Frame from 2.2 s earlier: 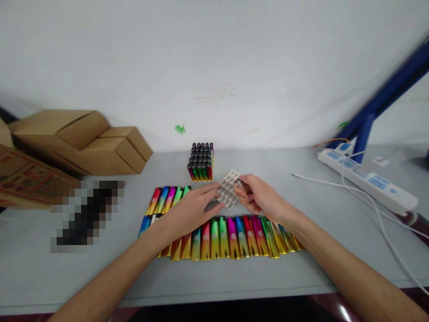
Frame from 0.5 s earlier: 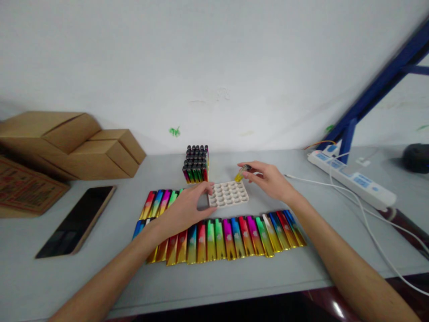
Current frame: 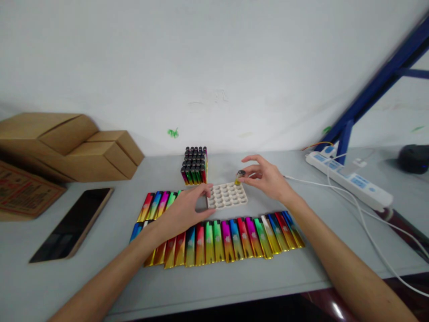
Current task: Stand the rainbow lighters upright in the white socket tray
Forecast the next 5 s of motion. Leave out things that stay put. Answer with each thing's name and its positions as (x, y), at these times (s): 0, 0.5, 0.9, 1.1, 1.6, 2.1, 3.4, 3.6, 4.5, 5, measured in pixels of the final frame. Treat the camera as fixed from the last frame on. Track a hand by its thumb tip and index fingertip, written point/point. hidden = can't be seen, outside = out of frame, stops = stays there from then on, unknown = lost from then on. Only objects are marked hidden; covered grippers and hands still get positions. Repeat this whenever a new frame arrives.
blue and gold lighter: (294, 230) (294, 230) (294, 230) (294, 230) (293, 207) (251, 175) (256, 180) (252, 185) (244, 184) (245, 184)
left hand: (214, 209)/(209, 201) (214, 209)/(208, 202) (214, 208)/(209, 201) (214, 208)/(210, 201) (214, 207)/(210, 201) (214, 209)/(210, 203) (214, 209)/(208, 202) (214, 209)/(208, 203) (214, 208)/(213, 196) (212, 208)/(213, 193)
right hand: (239, 180)/(240, 165) (240, 183)/(240, 178) (274, 189)/(277, 188) (289, 213)/(290, 209) (287, 205)/(283, 202) (248, 161)/(255, 185) (253, 175)/(240, 174) (247, 183)/(237, 181) (246, 184)/(248, 177) (248, 187)/(247, 182)

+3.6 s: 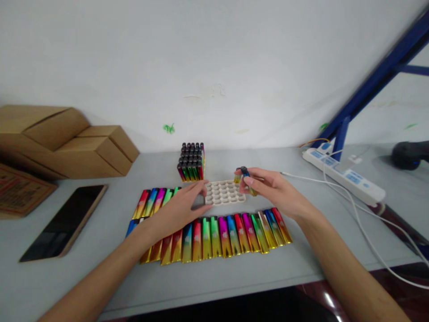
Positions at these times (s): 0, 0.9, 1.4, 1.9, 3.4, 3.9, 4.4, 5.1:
blue and gold lighter: (249, 181) (241, 180) stops
red and gold lighter: (282, 225) (282, 225) (282, 225) (282, 225) (275, 200) (255, 181) (253, 189) (253, 190)
left hand: (211, 206)/(205, 200) (211, 205)/(210, 193) (209, 205)/(210, 189) (209, 203)/(206, 195) (209, 204)/(210, 187) stops
right hand: (244, 180)/(234, 177) (243, 180)/(245, 174) (245, 183)/(244, 178) (244, 182)/(249, 177) (271, 194)/(267, 194) (250, 168)/(256, 190) (248, 181)/(256, 197) (248, 181)/(256, 198)

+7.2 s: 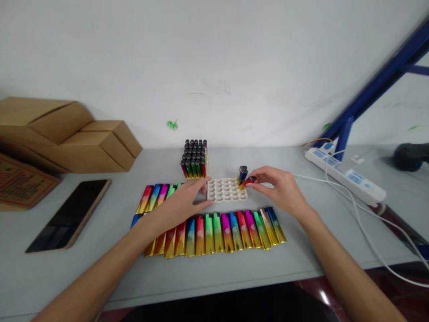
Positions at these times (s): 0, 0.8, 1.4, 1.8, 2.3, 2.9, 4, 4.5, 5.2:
blue and gold lighter: (276, 224) (276, 224) (281, 217) (255, 179) (261, 185) (256, 185) (253, 184) (245, 183) (244, 184)
left hand: (212, 201)/(208, 193) (213, 201)/(211, 189) (213, 200)/(214, 183) stops
right hand: (248, 186)/(248, 179) (268, 189)/(274, 190) (274, 209)/(274, 203) (258, 174)/(252, 181) (256, 173)/(266, 193) (250, 173)/(260, 193) (252, 186)/(246, 184) (248, 189)/(249, 180) (250, 192)/(250, 186)

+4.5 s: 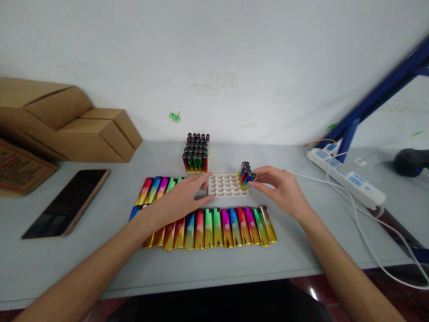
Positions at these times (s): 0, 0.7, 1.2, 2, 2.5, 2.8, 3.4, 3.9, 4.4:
silver and gold lighter: (269, 224) (269, 224) (269, 224) (272, 188) (270, 177) (266, 183) (262, 184) (262, 183) (266, 179)
right hand: (250, 185)/(251, 177) (251, 189)/(252, 183) (264, 210)/(264, 204) (271, 174)/(262, 174) (269, 164)/(272, 190) (261, 174)/(270, 194) (257, 175)/(266, 195) (260, 169)/(264, 195) (264, 181)/(257, 180)

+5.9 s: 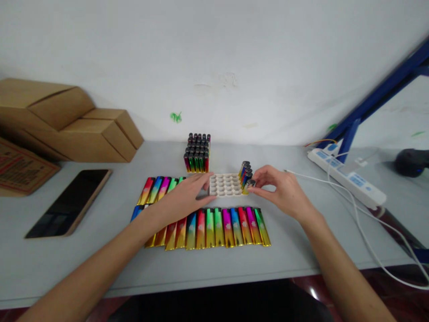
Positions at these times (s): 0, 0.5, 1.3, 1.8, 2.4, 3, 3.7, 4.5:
green and gold lighter: (263, 227) (263, 227) (264, 230) (268, 213) (273, 187) (272, 176) (269, 177) (274, 170)
right hand: (249, 189)/(256, 182) (250, 188)/(265, 186) (262, 216)/(262, 205) (267, 214)/(264, 208) (274, 177)/(263, 193) (266, 168)/(272, 185) (264, 168)/(269, 186) (279, 154)/(265, 170)

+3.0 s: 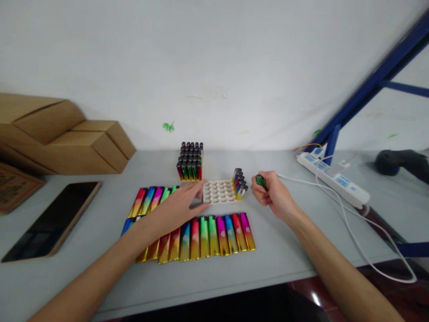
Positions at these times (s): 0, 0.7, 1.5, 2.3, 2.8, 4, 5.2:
green and gold lighter: (261, 182) (259, 183) (263, 176) (237, 185) (216, 169) (229, 174) (227, 175)
left hand: (209, 203)/(209, 184) (209, 203)/(209, 188) (209, 203)/(209, 187) (221, 196)/(219, 183) (220, 171)/(214, 166) (230, 180)/(230, 175) (229, 180)/(227, 174)
right hand: (257, 174)/(264, 191) (255, 174)/(261, 192) (267, 160)/(256, 176) (237, 192)/(247, 178) (260, 158)/(262, 156) (236, 205)/(234, 165) (245, 218)/(260, 219)

